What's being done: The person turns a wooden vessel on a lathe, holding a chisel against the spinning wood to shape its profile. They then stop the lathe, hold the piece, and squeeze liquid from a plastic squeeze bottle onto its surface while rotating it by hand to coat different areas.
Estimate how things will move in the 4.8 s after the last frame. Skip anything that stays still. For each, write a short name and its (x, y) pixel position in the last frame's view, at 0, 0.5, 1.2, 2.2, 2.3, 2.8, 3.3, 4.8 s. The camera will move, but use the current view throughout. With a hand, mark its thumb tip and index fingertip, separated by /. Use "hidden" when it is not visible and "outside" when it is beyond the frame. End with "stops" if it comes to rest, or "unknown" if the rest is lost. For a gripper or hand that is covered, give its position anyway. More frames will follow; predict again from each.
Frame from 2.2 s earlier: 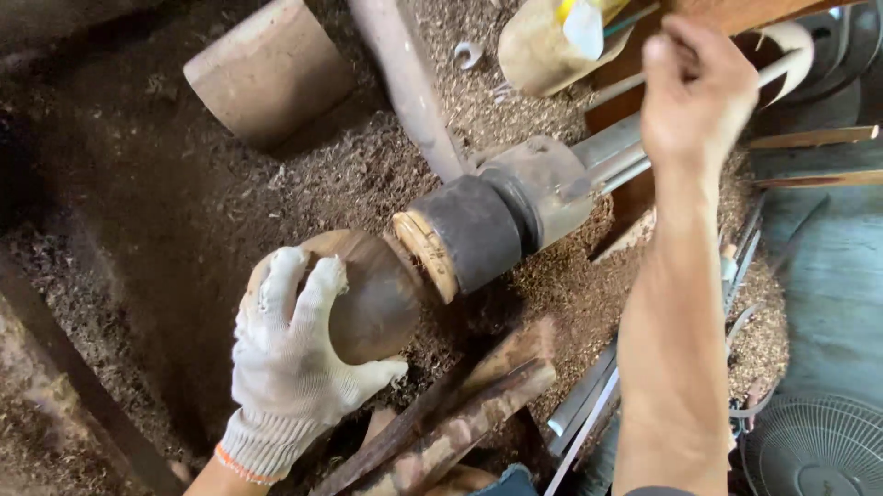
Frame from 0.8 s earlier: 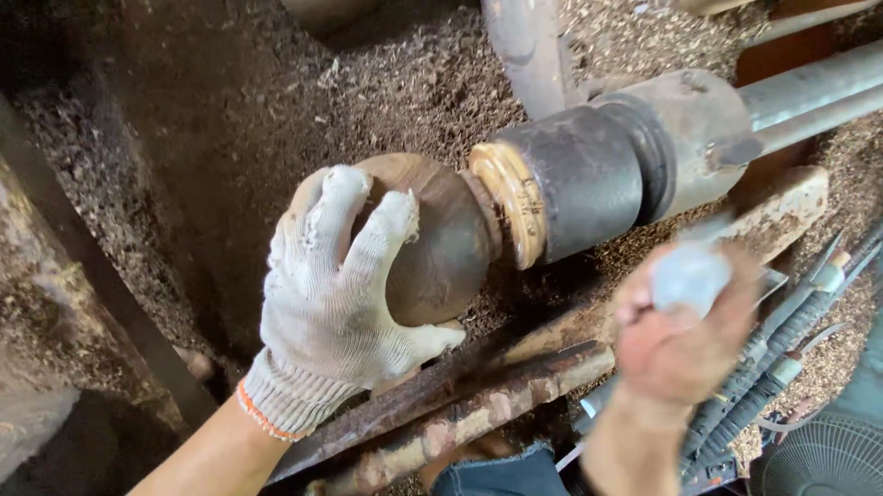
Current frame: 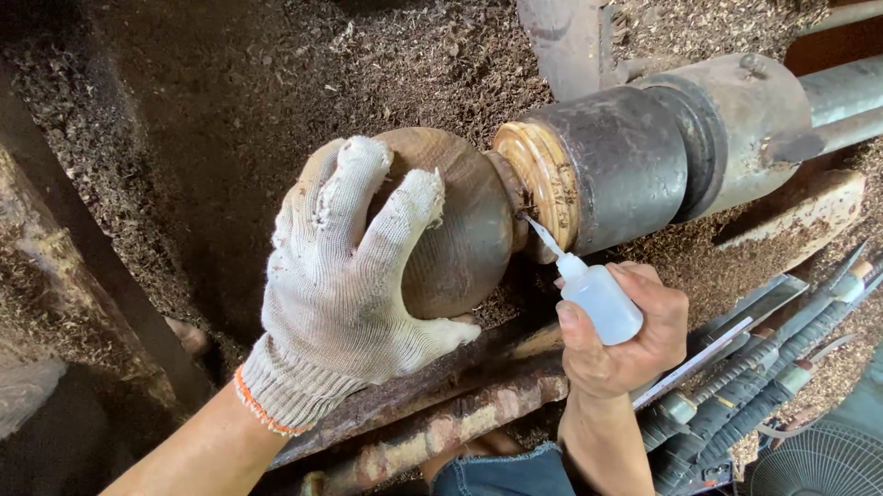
small plastic squeeze bottle: (600, 302) (607, 300) (663, 325) (589, 312) (596, 298) (602, 301) (585, 328) (618, 325)
left hand: (455, 327)/(434, 185) (458, 326)/(432, 183) (475, 329)/(397, 140) (459, 340)/(387, 141) (462, 340)/(388, 139) (449, 331)/(375, 121) (438, 335)/(399, 160) (412, 336)/(352, 116)
right hand: (564, 312)/(621, 279) (574, 310)/(626, 282) (653, 345)/(659, 298) (561, 313)/(587, 274) (562, 307)/(589, 268) (568, 306)/(599, 269) (566, 336)/(586, 290) (612, 337)/(625, 294)

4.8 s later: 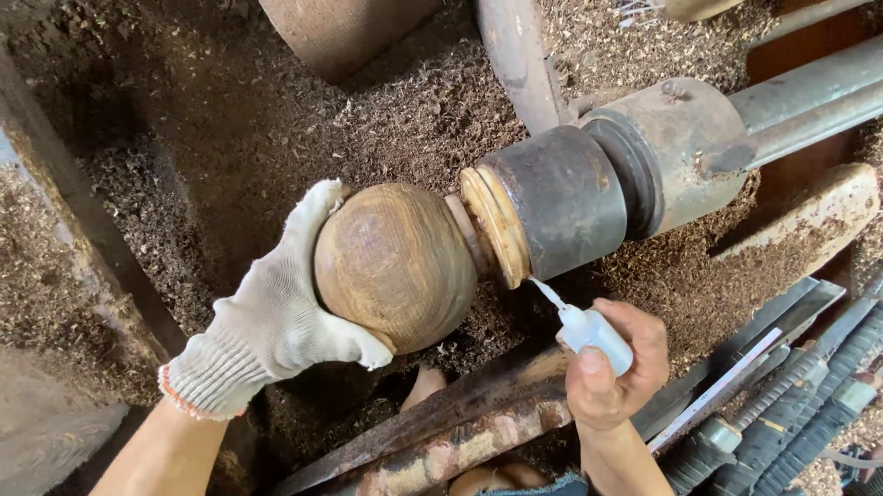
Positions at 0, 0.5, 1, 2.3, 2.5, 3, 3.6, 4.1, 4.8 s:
round wooden vessel: (395, 267) (394, 265) (405, 263) (397, 260) (396, 259) (396, 262) (417, 263) (425, 249) (390, 260)
small plastic squeeze bottle: (596, 340) (597, 338) (591, 327) (575, 329) (570, 328) (574, 329) (585, 318) (599, 314) (566, 321)
left hand: (383, 364)/(328, 183) (421, 369)/(338, 242) (394, 313)/(346, 172) (407, 361)/(340, 200) (395, 357)/(338, 189) (388, 348)/(333, 176) (478, 353)/(439, 268) (484, 313)/(475, 281) (411, 328)/(296, 200)
right hand: (594, 353)/(610, 309) (597, 357)/(617, 309) (594, 342)/(608, 295) (566, 344)/(589, 300) (553, 341)/(587, 299) (562, 345)/(593, 306) (569, 338)/(601, 298) (592, 338)/(609, 293) (560, 339)/(569, 292)

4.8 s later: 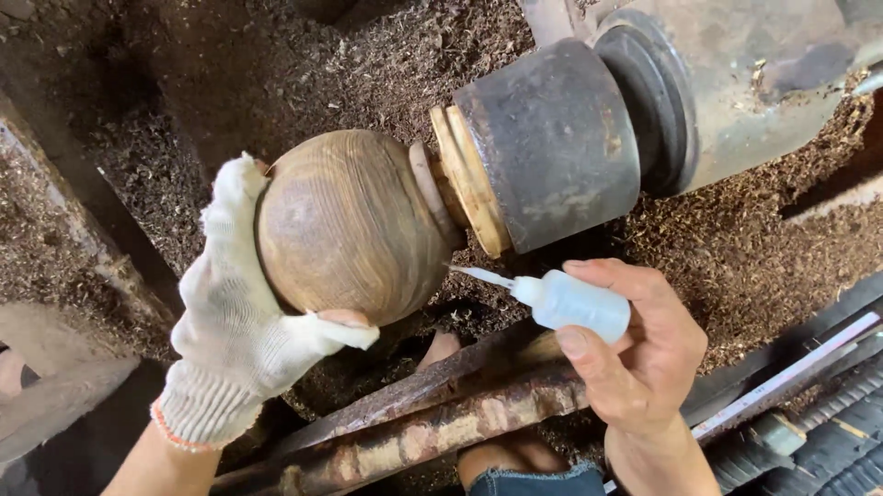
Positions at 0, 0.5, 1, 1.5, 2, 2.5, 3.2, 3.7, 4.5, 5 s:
round wooden vessel: (353, 227) (359, 225) (357, 230) (356, 224) (361, 223) (355, 229) (350, 237) (349, 236) (261, 269) (261, 269)
small plastic squeeze bottle: (579, 307) (536, 258) (541, 269) (561, 313) (566, 307) (556, 294) (547, 287) (601, 315) (148, 251) (164, 216)
left hand: (367, 308)/(249, 158) (371, 344)/(255, 149) (365, 322)/(307, 138) (414, 329)/(309, 176) (409, 327)/(317, 185) (411, 330)/(315, 197) (417, 351)/(315, 206) (378, 340)/(306, 170) (163, 241)/(144, 208) (199, 229)/(165, 170)
right hand: (568, 330)/(587, 271) (508, 275)/(549, 216) (514, 282)/(548, 226) (540, 319)/(567, 269) (549, 317)/(572, 266) (535, 304)/(567, 251) (526, 290)/(556, 234) (593, 348)/(628, 296) (554, 262)/(542, 241) (529, 292)/(512, 262)

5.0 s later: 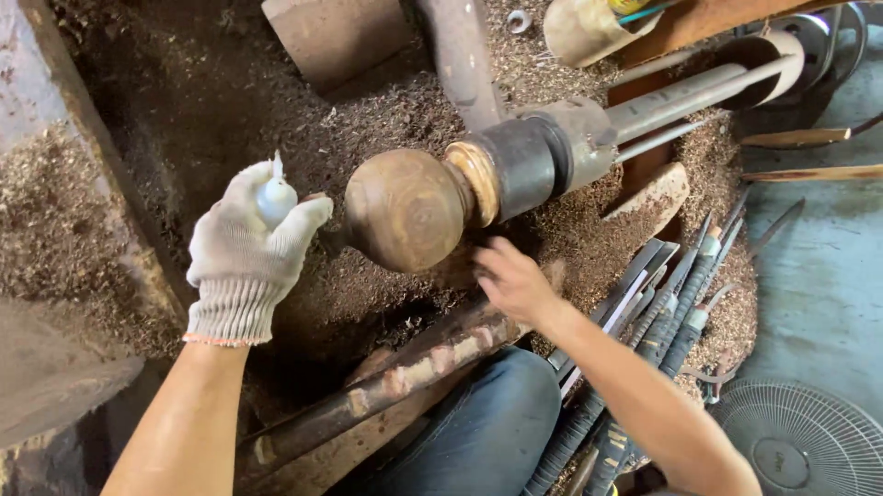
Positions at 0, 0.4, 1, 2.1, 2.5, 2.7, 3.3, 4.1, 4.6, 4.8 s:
round wooden vessel: (404, 209) (405, 214) (380, 201) (433, 216) (464, 223) (444, 214) (429, 216) (438, 204) stops
small plastic squeeze bottle: (276, 200) (189, 170) (214, 166) (188, 196) (279, 265) (395, 297) (569, 212) (515, 220) (516, 224) (520, 214)
left hand: (324, 204)/(268, 169) (238, 157)/(213, 153) (256, 153)/(234, 154) (232, 208)/(219, 193) (320, 281)/(274, 223) (408, 307)/(385, 270) (419, 269)/(370, 146) (426, 281)/(423, 176) (417, 272)/(378, 140) (420, 259)/(362, 140)
right hand: (483, 279)/(470, 260) (428, 196)/(412, 174) (392, 231)/(419, 181) (406, 320)/(435, 257) (425, 310)/(460, 230) (441, 347)/(445, 286) (573, 220)/(564, 198) (508, 222)/(506, 206) (505, 223)/(507, 210) (510, 216)/(511, 199)

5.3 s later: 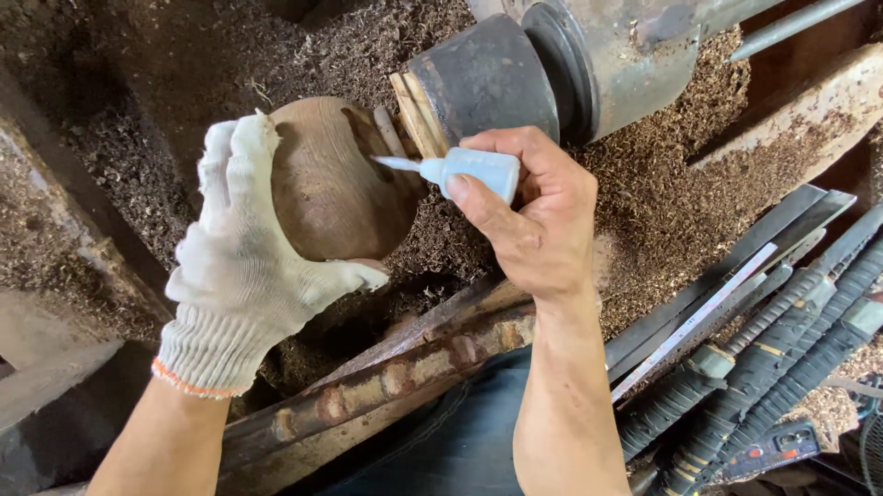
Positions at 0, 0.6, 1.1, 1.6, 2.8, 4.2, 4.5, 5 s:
round wooden vessel: (338, 182) (320, 186) (274, 222) (317, 196) (279, 196) hidden (270, 205) (260, 206)
small plastic squeeze bottle: (479, 175) (501, 191) (430, 195) (201, 241) (246, 283) (234, 289) (222, 286) (229, 291)
left hand: (377, 278)/(258, 120) (355, 270)/(253, 104) (152, 193)/(106, 119) (214, 251)/(182, 201) (275, 318)/(210, 250) (259, 332)/(208, 268) (248, 321)/(196, 258) (254, 327)/(199, 264)
right hand: (455, 181)/(467, 146) (474, 192)/(484, 173) (419, 221)/(472, 183) (302, 123)/(313, 78) (367, 125)/(345, 102) unknown

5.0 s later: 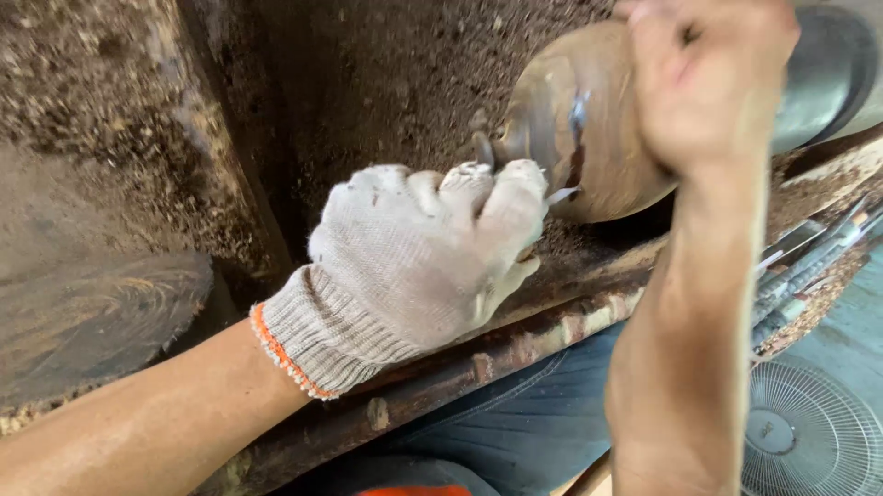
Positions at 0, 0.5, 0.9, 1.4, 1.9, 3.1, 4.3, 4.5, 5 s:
round wooden vessel: (590, 124) (629, 97) (631, 92) (648, 105) (601, 165) (160, 392) (425, 374) (356, 372) (451, 372)
small plastic squeeze bottle: (538, 214) (555, 201) (543, 210) (549, 216) (315, 147) outside outside outside outside
left hand: (534, 260)/(519, 169) (550, 250)/(542, 154) (541, 252)/(531, 171) (545, 259)/(535, 174) (420, 248)/(320, 120) unknown
right hand: (643, 4)/(665, 33) (692, 145)/(697, 94) (679, 143)/(686, 93) (703, 112)/(695, 70) (756, 19)/outside (345, 231)/(321, 203) (530, 119)/(541, 83) (516, 178)/(518, 171) (512, 170)/(536, 102)

